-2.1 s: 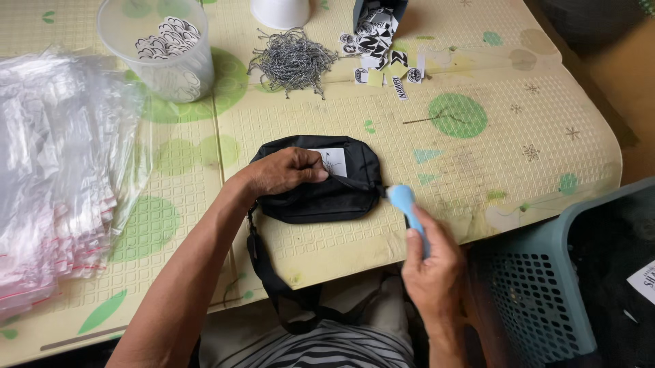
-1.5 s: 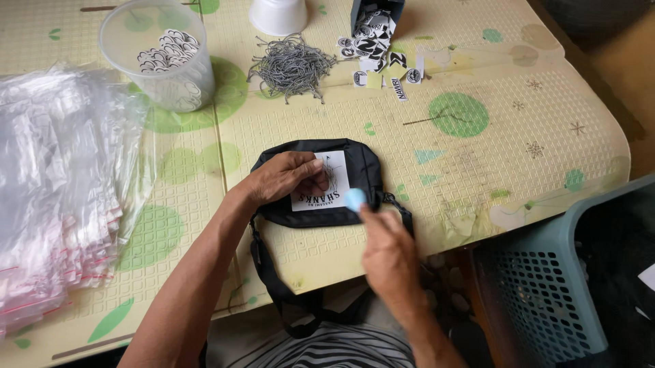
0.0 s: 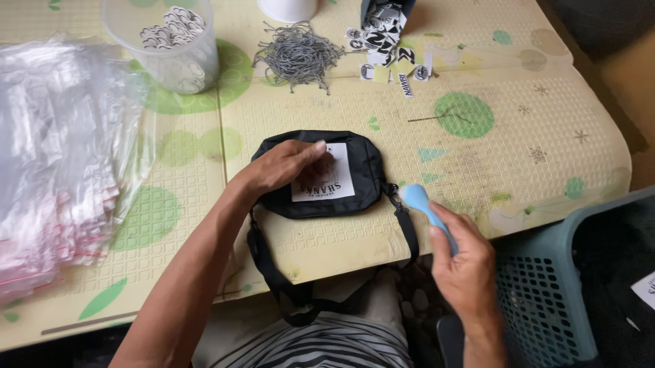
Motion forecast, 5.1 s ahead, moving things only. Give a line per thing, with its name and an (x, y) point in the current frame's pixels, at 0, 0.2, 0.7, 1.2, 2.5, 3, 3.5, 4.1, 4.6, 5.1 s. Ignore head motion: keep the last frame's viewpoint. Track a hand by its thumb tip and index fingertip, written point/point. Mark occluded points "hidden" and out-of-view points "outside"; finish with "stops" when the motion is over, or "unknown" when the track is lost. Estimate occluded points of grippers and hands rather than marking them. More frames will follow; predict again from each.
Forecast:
black shoulder bag with white printed patch: (319, 174) (317, 175) (318, 174) (303, 170) (299, 162) stops
light blue plastic spoon-shaped tool: (431, 214) (344, 224) (302, 219) (425, 143) stops
left hand: (325, 144)/(329, 173) (288, 104)/(330, 147) (310, 115)/(330, 146) (313, 220)/(305, 192) (302, 200)/(279, 137) (300, 200)/(277, 136) (316, 122)/(315, 115) (319, 112)/(317, 118) stops
right hand: (435, 228)/(431, 203) (346, 232)/(338, 211) (306, 228)/(291, 201) (424, 152)/(425, 140) (334, 132)/(335, 128) (336, 128)/(338, 129) (335, 131)/(345, 127) (333, 134)/(347, 129) (338, 132)/(347, 132) (337, 133)/(332, 129)

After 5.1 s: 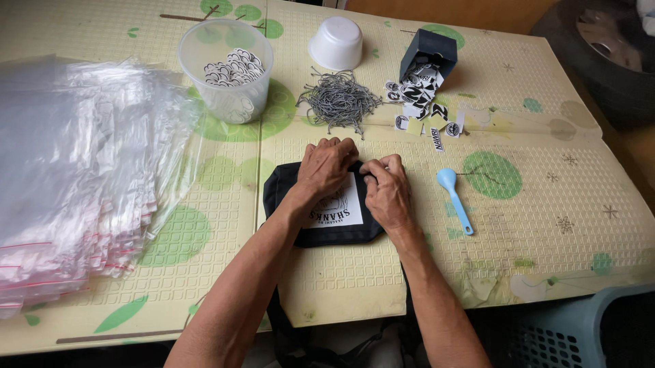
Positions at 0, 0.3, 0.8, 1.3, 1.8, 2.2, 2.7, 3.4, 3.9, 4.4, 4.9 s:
light blue plastic spoon-shaped tool: (455, 199) (455, 199) (455, 199) (455, 199) (455, 199) (455, 199) (455, 199) (452, 197) (388, 169) (379, 170) (425, 161)
left hand: (355, 157)/(351, 158) (354, 158)/(352, 160) (355, 166)/(356, 167) (355, 166)/(352, 163) (354, 165)/(352, 163) (351, 168)/(350, 161) (348, 174)/(353, 172) (348, 202)/(366, 182) stops
right hand: (368, 177)/(363, 173) (366, 177)/(364, 173) (373, 178)/(379, 172) (371, 178)/(373, 171) (374, 180)/(374, 174) (380, 185)/(365, 185) (382, 186)/(365, 191) (438, 203)/(443, 189) (384, 178)/(371, 180) (376, 179)/(364, 179) (421, 173)/(412, 168)

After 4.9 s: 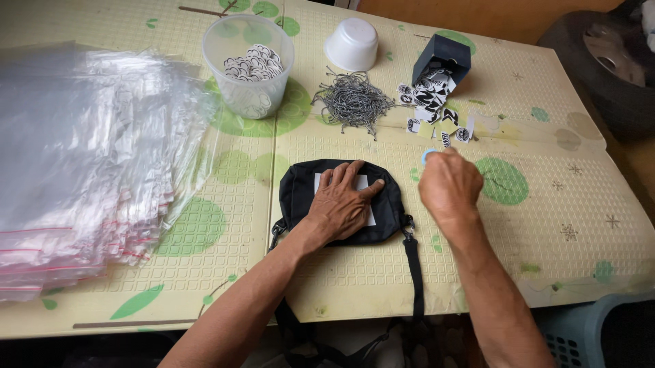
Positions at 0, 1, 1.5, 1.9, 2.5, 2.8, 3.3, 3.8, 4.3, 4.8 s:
light blue plastic spoon-shaped tool: (436, 164) (470, 203) stops
left hand: (364, 201)/(381, 183) (328, 208)/(309, 165) (330, 214)/(310, 162) (332, 223)/(309, 162) (321, 199)/(311, 167) (315, 242)/(309, 217) (316, 197)/(311, 201) (310, 188)/(303, 195) (311, 180)/(299, 201) (305, 196)/(303, 199)
right hand: (431, 176)/(423, 170) (347, 196)/(366, 173) (347, 196)/(369, 169) (350, 192)/(371, 167) (392, 177)/(377, 164) (393, 175)/(388, 168) (308, 240)/(316, 238) (288, 220)/(287, 219) (275, 216)/(280, 221) (281, 222)/(285, 224)

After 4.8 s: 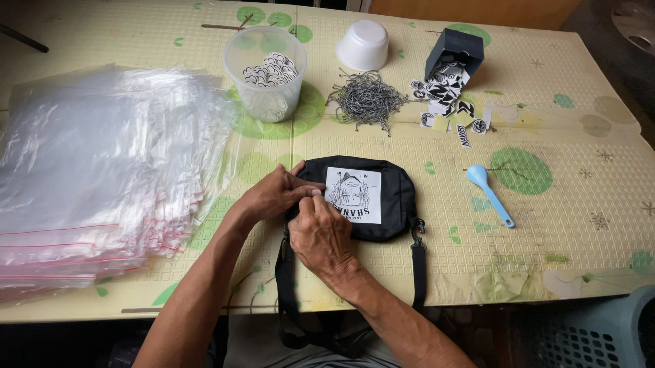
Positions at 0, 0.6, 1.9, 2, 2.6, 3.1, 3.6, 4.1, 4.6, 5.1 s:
left hand: (324, 191)/(322, 195) (320, 203)/(320, 200) (376, 211)/(372, 216) (376, 211)/(372, 216) (381, 228)/(378, 212) (377, 217)/(383, 213) (375, 213)/(380, 211) (375, 216)/(377, 213) (376, 216)/(375, 214) (376, 221)/(380, 197)
right hand: (302, 216)/(306, 218) (344, 244)/(347, 249) (392, 233)/(390, 230) (383, 228)/(380, 225) (380, 200)/(416, 190) (361, 233)/(375, 232) (347, 236)/(353, 239) (375, 266)/(387, 270) (395, 218)/(410, 191) (400, 213)/(401, 193)

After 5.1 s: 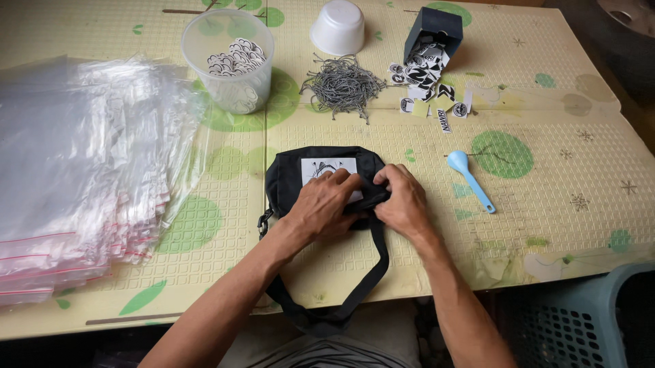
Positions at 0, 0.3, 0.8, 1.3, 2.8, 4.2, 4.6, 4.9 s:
left hand: (354, 214)/(357, 189) (354, 208)/(359, 190) (352, 212)/(355, 198) (363, 217)/(353, 189) (361, 204)/(362, 203) (347, 199)/(354, 187) stops
right hand: (379, 204)/(379, 184) (392, 209)/(402, 201) (387, 203)/(394, 172) (381, 189)/(382, 171) (356, 175)/(390, 155) (384, 186)/(393, 170) (381, 213)/(396, 202) (386, 193)/(397, 164)

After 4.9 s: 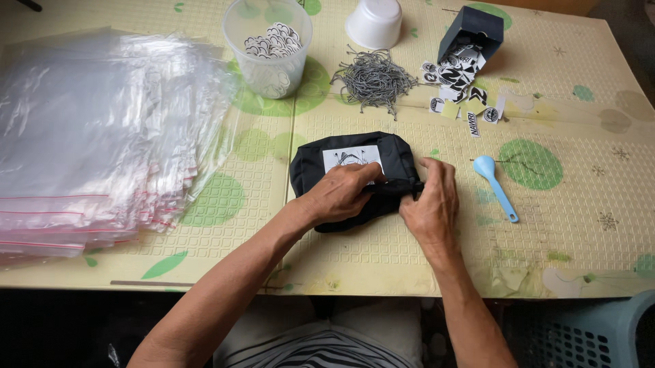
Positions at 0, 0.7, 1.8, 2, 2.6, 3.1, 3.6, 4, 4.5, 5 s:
left hand: (370, 193)/(378, 183) (361, 197)/(377, 181) (372, 204)/(377, 182) (368, 205)/(379, 182) (378, 213)/(379, 186) (377, 195)/(383, 185) (372, 192)/(381, 178) (377, 195)/(384, 179) (382, 184)/(387, 180) (375, 186)/(386, 166)
right hand: (409, 190)/(424, 161) (407, 176)/(416, 163) (408, 186)/(417, 166) (406, 185)/(417, 166) (409, 192)/(409, 167) (407, 199)/(420, 167) (411, 183)/(419, 167) (410, 197)/(428, 198) (397, 170)/(424, 148) (410, 188)/(441, 177)

